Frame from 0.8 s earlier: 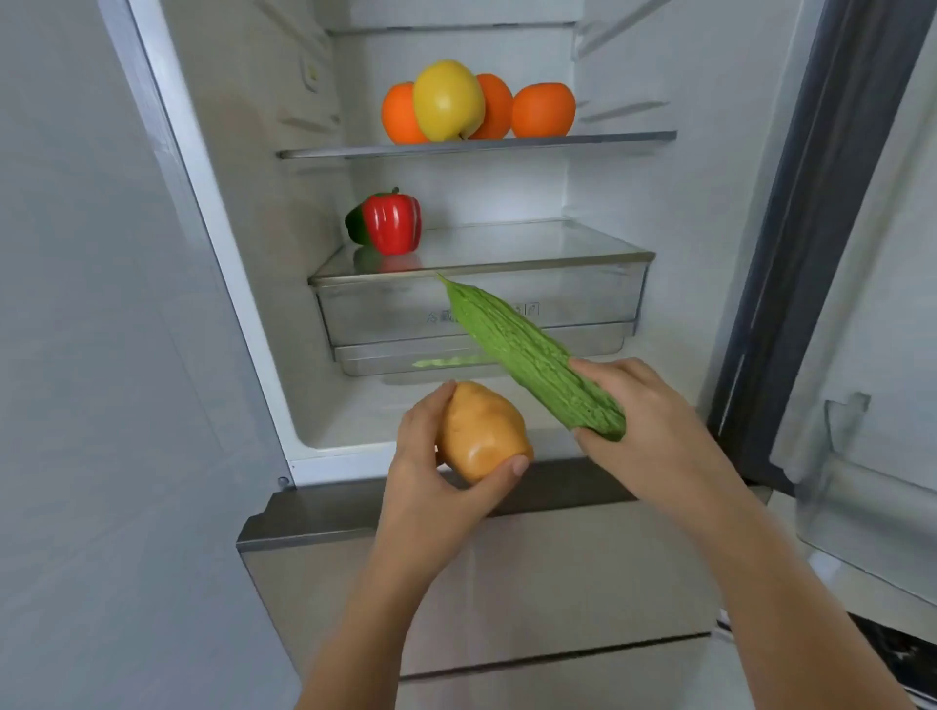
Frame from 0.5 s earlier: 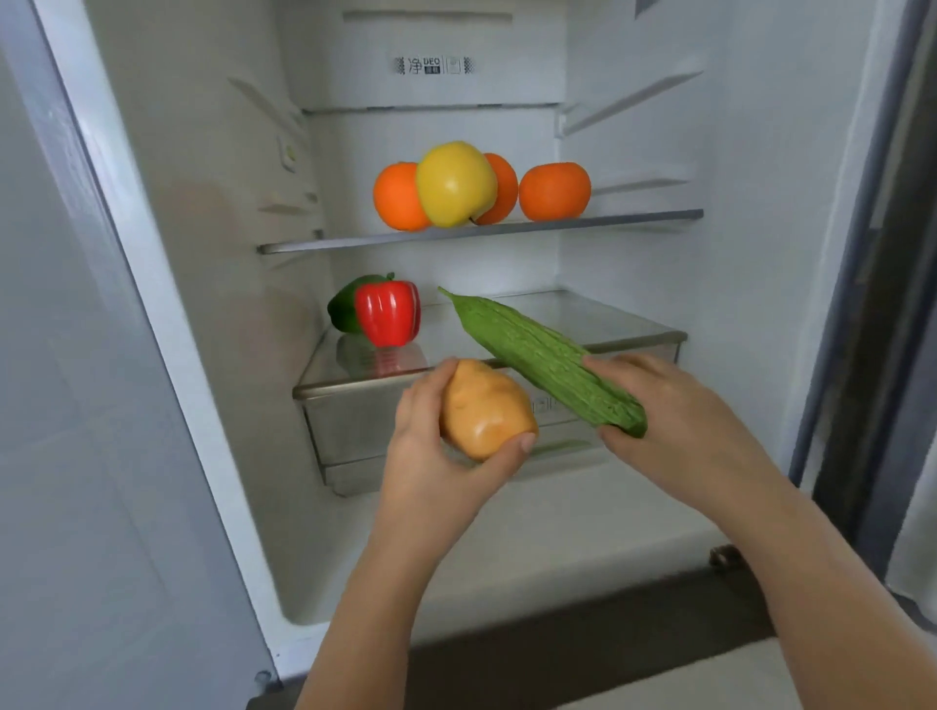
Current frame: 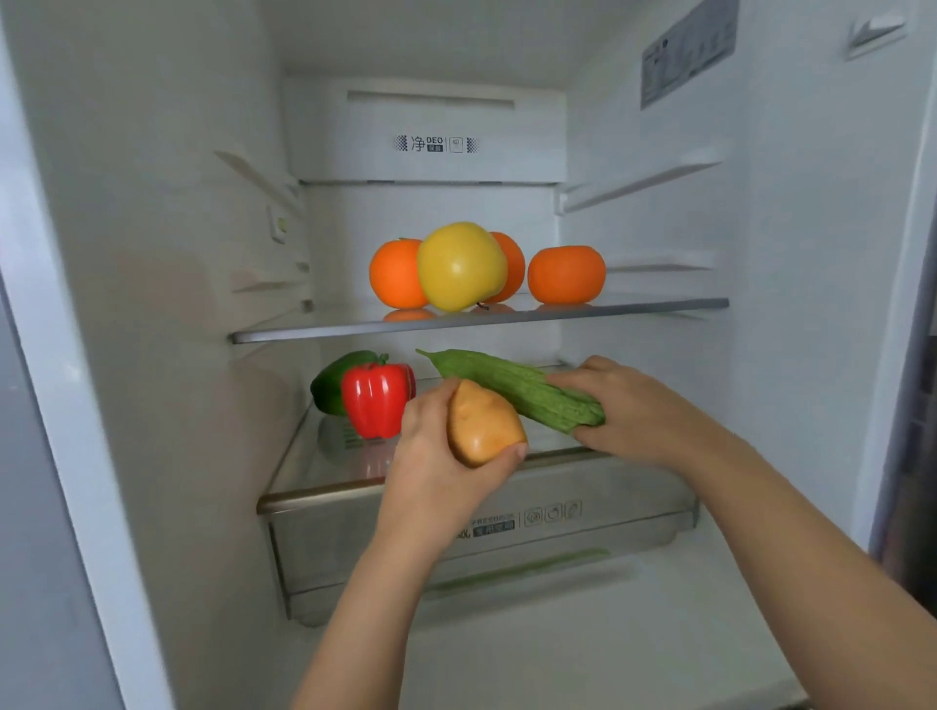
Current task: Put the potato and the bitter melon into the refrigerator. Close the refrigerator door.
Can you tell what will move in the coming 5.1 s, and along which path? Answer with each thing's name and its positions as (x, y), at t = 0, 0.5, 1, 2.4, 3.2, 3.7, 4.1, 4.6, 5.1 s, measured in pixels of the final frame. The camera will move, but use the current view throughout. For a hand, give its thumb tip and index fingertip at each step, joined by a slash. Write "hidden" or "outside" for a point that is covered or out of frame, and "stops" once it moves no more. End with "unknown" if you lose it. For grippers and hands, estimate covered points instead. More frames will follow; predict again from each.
potato: (485, 423) (490, 398) (485, 396) (496, 399) stops
green bitter melon: (515, 388) (535, 387) (528, 380) (552, 388) stops
left hand: (525, 447)/(462, 367) (525, 423)/(485, 357) (505, 402)/(483, 357) (488, 444)/(477, 424) (626, 667)/(598, 601) outside unknown
right hand: (570, 424)/(535, 367) (555, 402)/(522, 359) (543, 390)/(518, 351) (530, 420)/(521, 390) (676, 642)/(658, 585) outside unknown

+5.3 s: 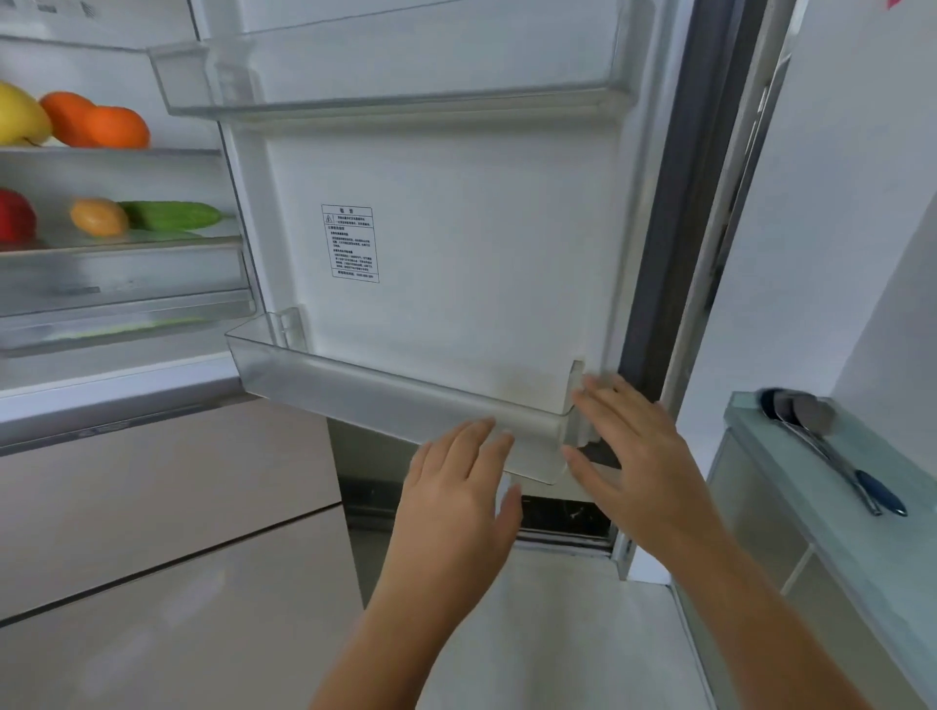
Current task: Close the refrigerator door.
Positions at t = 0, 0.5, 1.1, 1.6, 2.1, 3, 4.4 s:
refrigerator door: (468, 220) (448, 249) (414, 276) (350, 257) (208, 286) (104, 208) (155, 231)
left hand: (517, 485)/(505, 438) (462, 539)/(451, 477) outside/(231, 623) outside outside outside outside
right hand: (563, 443)/(573, 391) (508, 494)/(527, 427) (257, 707)/(296, 569) outside outside outside outside

